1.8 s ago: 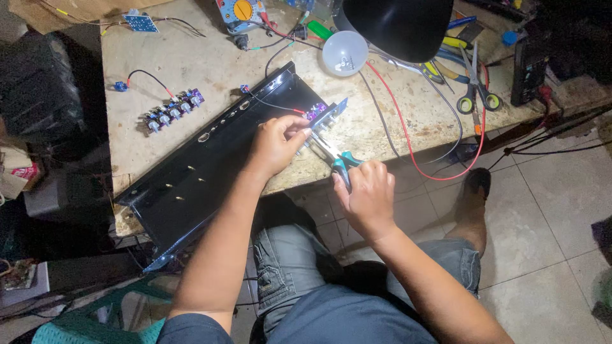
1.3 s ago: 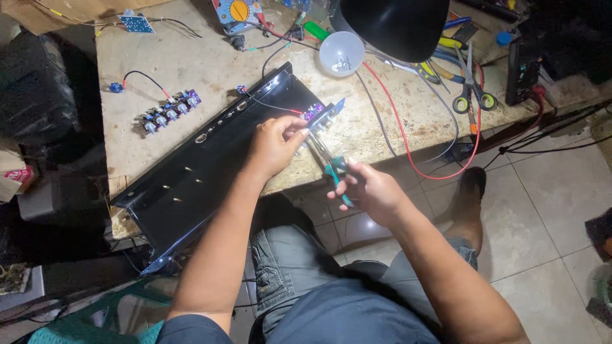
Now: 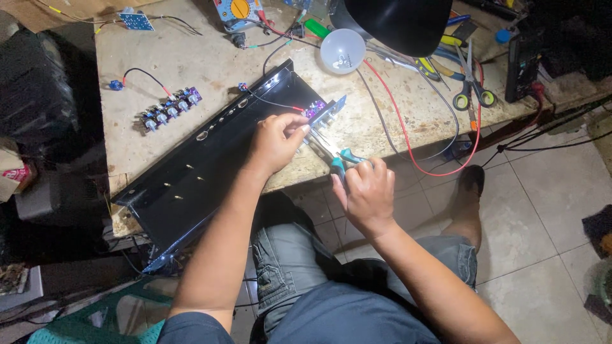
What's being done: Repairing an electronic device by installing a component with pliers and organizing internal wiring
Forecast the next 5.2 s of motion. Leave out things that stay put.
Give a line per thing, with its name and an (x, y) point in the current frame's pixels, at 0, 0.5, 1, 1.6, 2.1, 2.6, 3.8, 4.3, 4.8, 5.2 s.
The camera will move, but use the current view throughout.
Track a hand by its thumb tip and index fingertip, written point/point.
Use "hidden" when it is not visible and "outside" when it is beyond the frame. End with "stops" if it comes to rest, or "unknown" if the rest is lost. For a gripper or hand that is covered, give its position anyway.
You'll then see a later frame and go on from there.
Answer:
teal-handled needle-nose pliers: (338, 159) (338, 159) (338, 159) (350, 163) (351, 162) (350, 160) (350, 158) (351, 156) (348, 162) (350, 158)
left hand: (304, 130)/(308, 120) (304, 131)/(308, 120) (304, 131)/(308, 121) (314, 135)/(320, 118) (319, 130)/(321, 115) stops
right hand: (334, 177)/(351, 182) (334, 176)/(351, 181) (339, 171)/(352, 184) (349, 181)/(362, 194) (347, 179)/(363, 190) (345, 178)/(361, 187) (347, 178)/(365, 186) (345, 177)/(364, 185) (353, 177)/(352, 190) (345, 179)/(363, 186)

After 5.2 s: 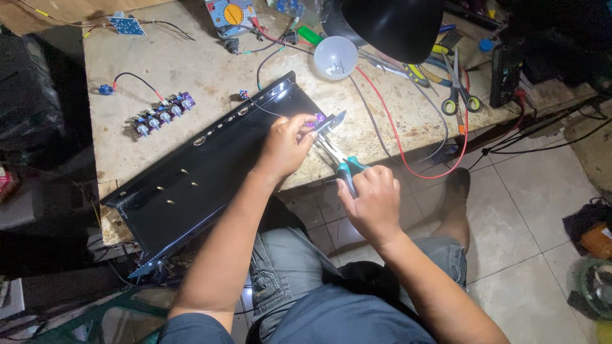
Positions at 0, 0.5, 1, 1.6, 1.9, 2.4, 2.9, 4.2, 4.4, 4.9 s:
right hand: (340, 184)/(357, 190) (339, 182)/(357, 190) (342, 178)/(356, 192) (341, 184)/(357, 190) (339, 182)/(356, 189) (347, 178)/(352, 195) (340, 182)/(358, 190) (341, 181)/(358, 189) (341, 181)/(358, 189) (348, 174)/(352, 193)

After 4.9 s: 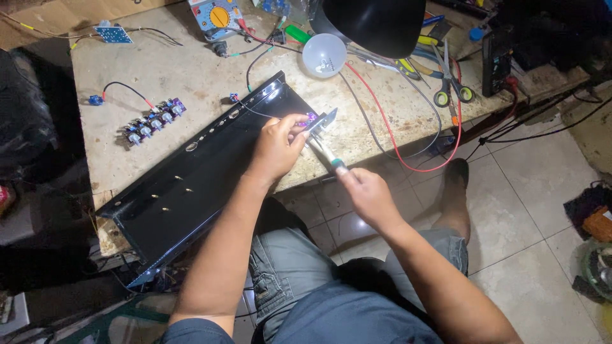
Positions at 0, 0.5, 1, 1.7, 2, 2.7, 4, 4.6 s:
right hand: (342, 173)/(348, 191) (338, 180)/(355, 188) (337, 178)/(350, 184) (354, 158)/(362, 180) (338, 177)/(354, 189) (335, 178)/(349, 185) stops

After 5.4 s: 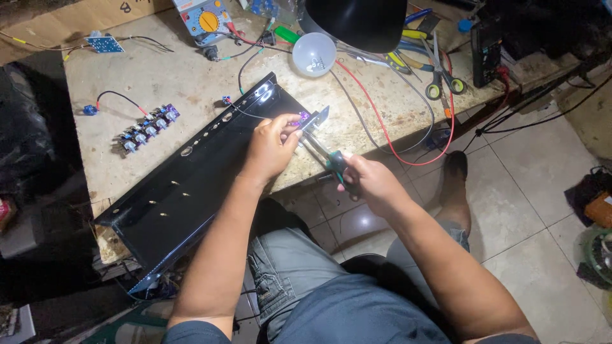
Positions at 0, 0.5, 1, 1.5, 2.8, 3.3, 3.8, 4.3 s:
teal-handled needle-nose pliers: (334, 161) (343, 159) (342, 150) (338, 154) (340, 153) (342, 150) (343, 155) (344, 150)
left hand: (299, 134)/(299, 119) (301, 135)/(301, 113) (307, 128)/(307, 104) stops
right hand: (341, 152)/(350, 176) (346, 175)/(359, 188) (338, 169)/(355, 174) (345, 170)/(350, 183) (353, 146)/(355, 167) (336, 170)/(354, 172) (350, 150)/(353, 171) (337, 169)/(354, 175)

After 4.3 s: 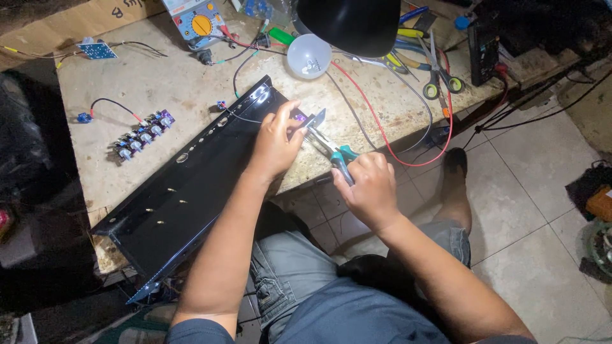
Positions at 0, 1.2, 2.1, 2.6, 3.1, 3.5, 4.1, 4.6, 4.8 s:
teal-handled needle-nose pliers: (339, 154) (338, 157) (340, 153) (340, 153) (340, 153) (340, 155) (338, 154) (341, 164) (341, 170)
left hand: (304, 132)/(301, 103) (303, 132)/(301, 104) (304, 132)/(301, 104) (304, 132)/(301, 104) (303, 132)/(300, 103) (304, 132)/(301, 103) (305, 133)/(303, 104) (309, 144)/(309, 114) (309, 142)/(309, 113)
right hand: (333, 173)/(351, 178) (349, 153)/(345, 169) (336, 173)/(354, 177) (336, 172)/(355, 178) (338, 170)/(355, 178) (341, 169)/(355, 179) (348, 164)/(350, 181) (353, 176)/(360, 196) (361, 165)/(369, 188)

